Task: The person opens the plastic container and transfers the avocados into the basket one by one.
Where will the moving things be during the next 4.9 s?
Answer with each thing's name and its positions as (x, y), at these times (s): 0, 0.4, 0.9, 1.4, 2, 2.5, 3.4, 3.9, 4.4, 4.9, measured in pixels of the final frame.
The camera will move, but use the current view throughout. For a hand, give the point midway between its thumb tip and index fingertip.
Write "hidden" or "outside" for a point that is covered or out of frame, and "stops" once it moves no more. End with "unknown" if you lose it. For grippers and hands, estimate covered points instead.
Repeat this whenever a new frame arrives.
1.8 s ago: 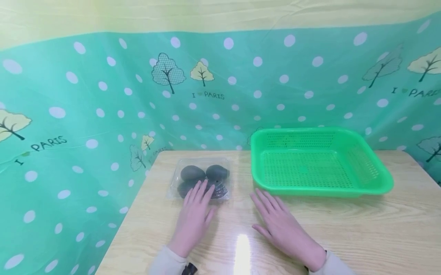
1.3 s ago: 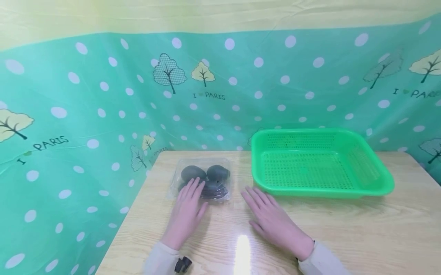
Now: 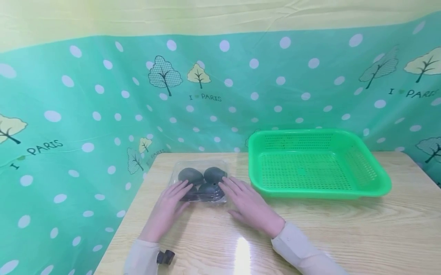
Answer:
right hand: (222, 199) (219, 194) (218, 193) (216, 193) (213, 195) (214, 193) (206, 193) stops

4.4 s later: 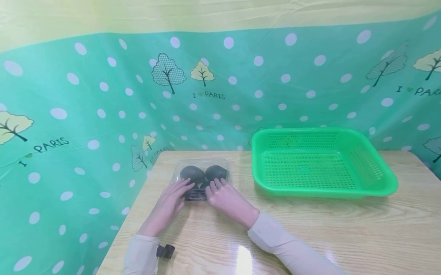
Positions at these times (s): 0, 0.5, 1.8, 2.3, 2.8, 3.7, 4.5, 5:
left hand: (185, 194) (186, 193) (182, 192) (176, 191) (178, 190) (176, 187) (177, 186) (174, 181)

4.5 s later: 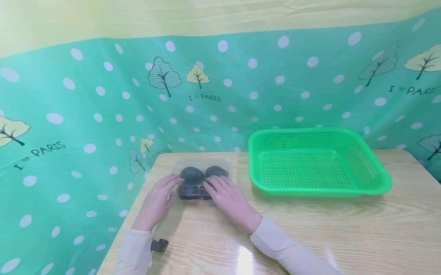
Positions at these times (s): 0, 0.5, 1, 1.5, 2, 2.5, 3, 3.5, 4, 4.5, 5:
clear plastic clamshell container: (201, 180) (200, 179) (200, 179) (199, 178) (200, 177) (200, 176) (200, 174) (199, 172) (201, 168) (202, 162) (202, 162)
left hand: (174, 188) (172, 183) (169, 176) (166, 170) (164, 165) (161, 159) (159, 154) (158, 150) (163, 150) (163, 159) (169, 166)
right hand: (208, 189) (208, 186) (211, 177) (213, 169) (219, 162) (220, 157) (221, 153) (222, 148) (224, 145) (220, 152) (217, 163)

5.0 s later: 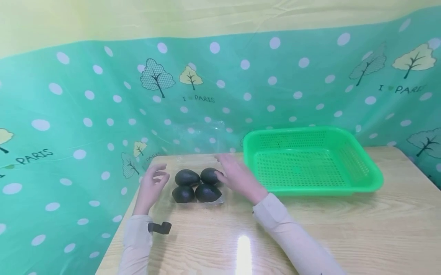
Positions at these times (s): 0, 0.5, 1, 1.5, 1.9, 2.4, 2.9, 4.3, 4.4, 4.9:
dark avocado: (208, 193) (208, 193) (208, 193) (208, 193) (207, 193) (207, 193) (207, 191) (209, 184) (211, 183) (223, 176)
left hand: (163, 170) (163, 176) (160, 182) (162, 184) stops
right hand: (212, 165) (209, 177) (207, 185) (206, 189) (204, 193) (201, 194) (200, 194) (203, 186) (205, 183) (217, 176)

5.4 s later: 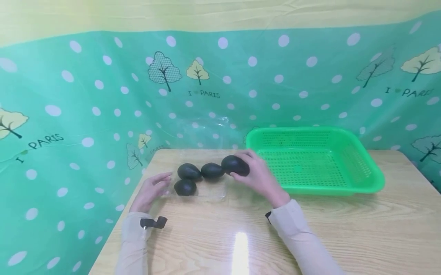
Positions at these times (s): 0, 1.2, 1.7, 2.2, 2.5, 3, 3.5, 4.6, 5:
dark avocado: (236, 166) (263, 160) (269, 163) (270, 169) (270, 172) (270, 176) (267, 177) (271, 177) (271, 177)
right hand: (230, 165) (259, 160) (267, 162) (268, 167) (267, 171) (267, 175) (265, 170) (232, 159) (224, 164)

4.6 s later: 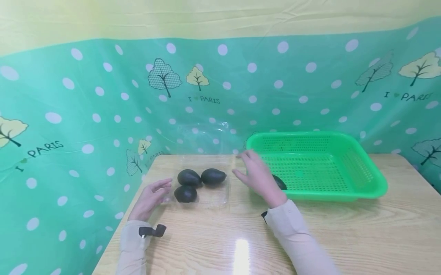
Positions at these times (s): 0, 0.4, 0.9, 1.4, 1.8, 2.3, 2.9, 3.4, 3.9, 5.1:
dark avocado: (213, 176) (213, 176) (213, 176) (212, 177) (211, 177) (210, 178) (210, 178) (211, 174) (215, 170) (240, 162)
right hand: (233, 164) (224, 169) (215, 173) (211, 175) (209, 177) (208, 178) (208, 179) (208, 176) (212, 171) (236, 164)

